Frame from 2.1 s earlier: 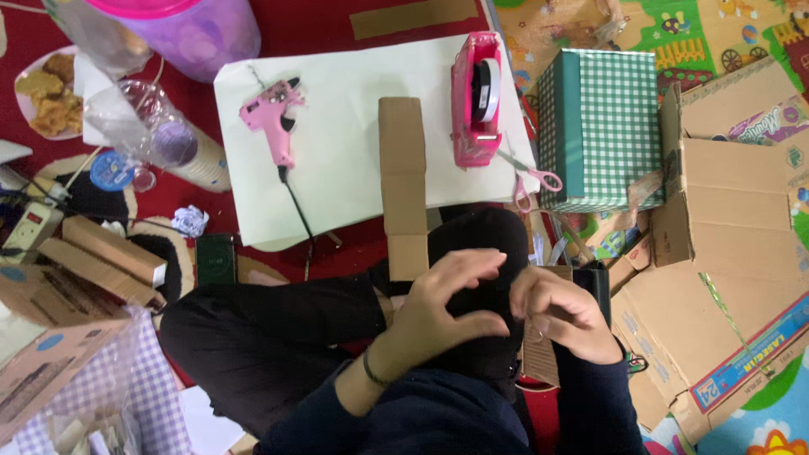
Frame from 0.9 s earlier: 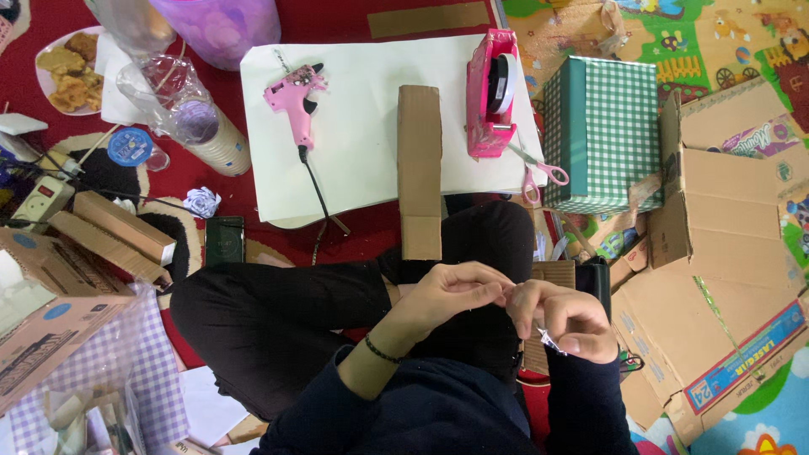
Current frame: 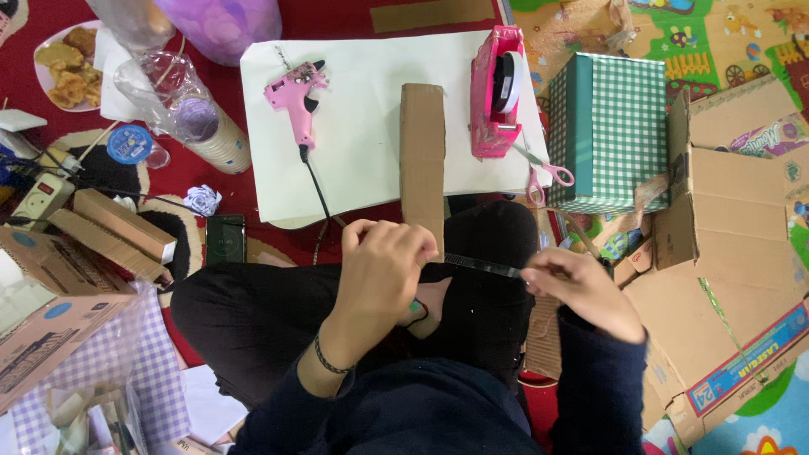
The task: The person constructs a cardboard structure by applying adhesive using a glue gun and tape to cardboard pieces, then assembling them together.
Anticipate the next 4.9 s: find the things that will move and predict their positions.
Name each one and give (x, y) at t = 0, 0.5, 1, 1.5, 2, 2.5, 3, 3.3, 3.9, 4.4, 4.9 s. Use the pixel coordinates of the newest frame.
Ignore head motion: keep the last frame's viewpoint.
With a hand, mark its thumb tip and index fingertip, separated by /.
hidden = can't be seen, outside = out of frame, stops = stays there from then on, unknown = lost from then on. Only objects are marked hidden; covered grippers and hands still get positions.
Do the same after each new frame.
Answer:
long square cardboard tube: (422, 171) (422, 171) (422, 171) (467, 126) (467, 190) (456, 202) (449, 232) (428, 235) (422, 257) (428, 284) (438, 295)
strip of clear tape: (480, 264) (499, 261) (517, 258) (568, 237) (526, 194) (521, 205) (503, 243) (497, 238) (498, 219) (502, 215) (492, 242)
left hand: (436, 251)/(425, 254) (446, 260)/(446, 269) (482, 121)/(431, 77) (472, 151)/(462, 79) (489, 216)/(490, 147) (466, 216)/(486, 166) (468, 249)/(441, 176) (447, 250)/(392, 162) (449, 249)/(390, 154) (451, 259)/(404, 160) (435, 275)/(430, 173)
right hand: (530, 275)/(524, 282) (452, 284)/(457, 267) (529, 247)/(529, 247) (580, 239)/(590, 231) (525, 201)/(538, 204) (517, 210)/(536, 213) (522, 253)/(537, 246) (539, 252)/(551, 249) (544, 210)/(553, 225) (533, 209)/(540, 216) (514, 231)/(514, 238)

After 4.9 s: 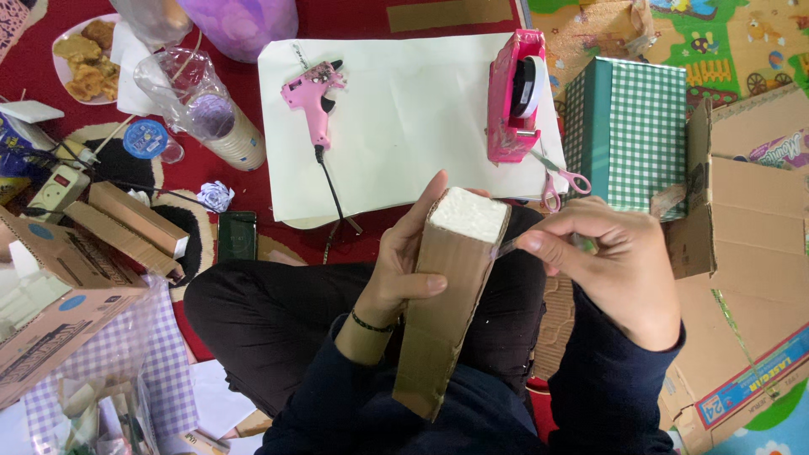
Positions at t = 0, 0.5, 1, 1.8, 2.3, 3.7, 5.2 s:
long square cardboard tube: (449, 303) (440, 319) (450, 321) (446, 315) (429, 310) (346, 275) (397, 265)
left hand: (444, 281)/(442, 177) (420, 337)/(449, 221) (428, 358)/(487, 233) (402, 296)/(479, 215) (367, 261)/(448, 208) (267, 298)/(292, 247) (345, 305)/(320, 222)
right hand: (525, 239)/(525, 245) (495, 303)/(545, 314) (467, 339)/(520, 318) (469, 259)/(489, 270) (443, 251)/(460, 249) (374, 315)/(355, 221) (408, 328)/(426, 227)

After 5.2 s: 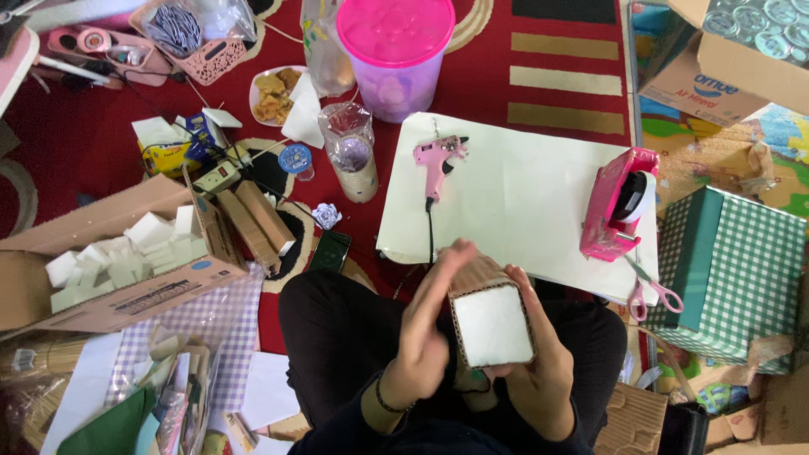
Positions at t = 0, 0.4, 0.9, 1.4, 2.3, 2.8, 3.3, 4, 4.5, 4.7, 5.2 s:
long square cardboard tube: (487, 313) (470, 335) (501, 361) (492, 356) (508, 350) (506, 335) (510, 328) (498, 318) (504, 331) (504, 335) (489, 318)
left hand: (443, 330)/(455, 253) (496, 433)/(462, 299) outside/(472, 316) (526, 450)/(496, 313) (552, 441)/(504, 311) (547, 391)/(510, 321) (547, 394)/(507, 290) (499, 320)/(484, 259) (479, 286)/(501, 248) (491, 288)/(501, 251) (444, 259)/(444, 230)
right hand: (492, 370)/(527, 286) outside/(534, 301) (599, 423)/(510, 320) outside/(530, 363) (573, 397)/(587, 294) (553, 372)/(529, 291) (546, 369)/(527, 275) (523, 352)/(561, 260) (564, 306)/(533, 240) (517, 312)/(531, 241) (508, 323)/(546, 257)

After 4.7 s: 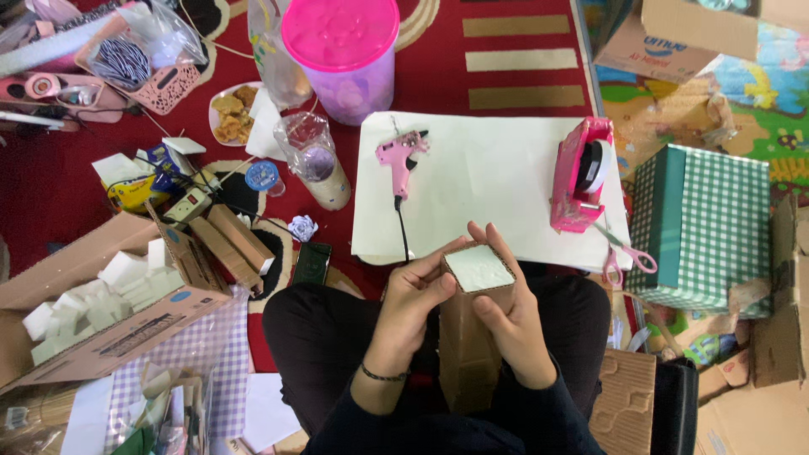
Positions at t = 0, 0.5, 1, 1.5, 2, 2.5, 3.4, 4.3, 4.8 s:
long square cardboard tube: (473, 322) (464, 307) (462, 287) (570, 305) (496, 309) (474, 316) (486, 299) (472, 324) (468, 335)
left hand: (453, 278)/(464, 240) (415, 255)/(413, 226) (389, 254)/(375, 251) (531, 355)/(502, 249) (494, 315)/(474, 246) (450, 263)/(447, 237) (505, 296)/(468, 234) (492, 295)/(459, 248) (480, 280)/(465, 245)
right hand: (478, 299)/(488, 227) (479, 310)/(510, 240) (513, 392)/(575, 280) (556, 337)/(657, 263) (608, 304)/(596, 263) (528, 320)/(543, 252) (530, 289)/(527, 231) (616, 262)/(632, 247) (610, 283)/(630, 269)

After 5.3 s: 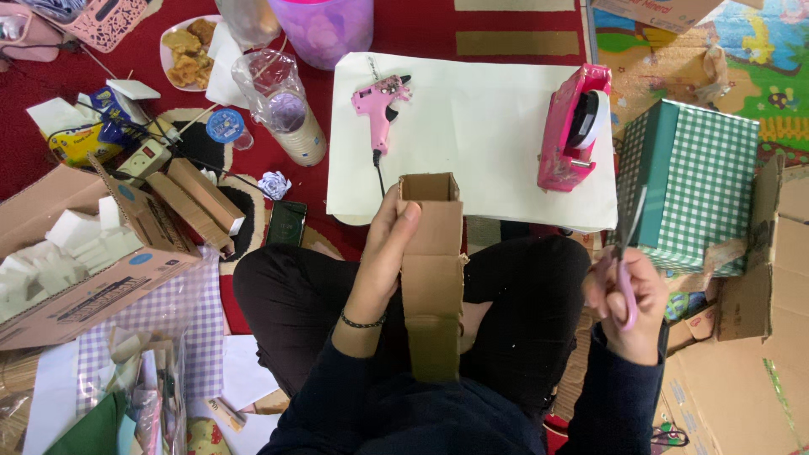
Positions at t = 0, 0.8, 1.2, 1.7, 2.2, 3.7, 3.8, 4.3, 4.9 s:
long square cardboard tube: (431, 276) (419, 276) (429, 254) (446, 260) (465, 329) (377, 281) (354, 290) (350, 288) (385, 317)
pink-handled scissors: (626, 259) (508, 179) stops
pink hot glue gun: (378, 105) (378, 105) (378, 105) (378, 105) (378, 105) (378, 105) (378, 105) (442, 118) (422, 251)
left hand: (414, 209)/(423, 178) (345, 173)/(372, 155) (371, 174)/(373, 142) (440, 239)/(442, 222) (432, 256)/(448, 194) (371, 240)/(359, 208) (340, 243)/(334, 215) (327, 227)/(328, 204) (366, 249)/(361, 230)
right hand: (612, 300)/(604, 255) (501, 199)/(519, 186) (424, 287)/(460, 226) (489, 243)/(508, 201) (488, 233)/(480, 238) (456, 144)/(462, 143) (390, 144)/(418, 134) (438, 149)/(447, 131) (432, 285)/(440, 307)

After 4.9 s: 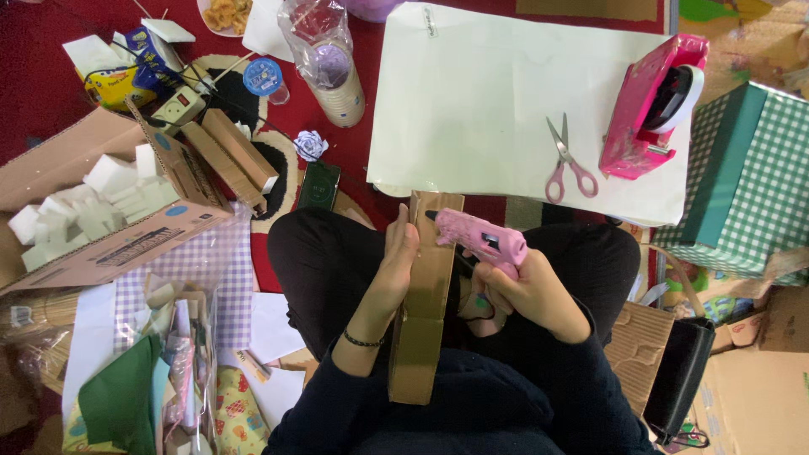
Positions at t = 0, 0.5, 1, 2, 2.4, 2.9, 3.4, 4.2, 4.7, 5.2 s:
long square cardboard tube: (423, 298) (428, 299) (429, 303) (435, 304) (434, 304) (433, 304) (433, 301) (402, 276) (459, 307) (466, 323)
pink hot glue gun: (480, 239) (485, 228) (487, 227) (498, 225) (495, 225) (496, 221) (496, 219) (446, 83) (436, 97) (436, 97)
left hand: (411, 228)/(403, 204) (429, 227)/(419, 202) (425, 223)/(424, 202) (433, 222)/(430, 202) (430, 222)/(429, 203) (431, 222)/(430, 201) (430, 223)/(427, 202) (352, 210)/(361, 180) (439, 253)/(444, 198) (456, 274)/(464, 219)
right hand: (477, 272)/(483, 295) (487, 255)/(500, 286) (488, 256)/(508, 287) (493, 256)/(515, 288) (490, 253)/(511, 288) (491, 250)/(510, 286) (491, 245)/(506, 283) (455, 115)/(477, 76) (478, 233)/(477, 215) (492, 241)/(492, 245)

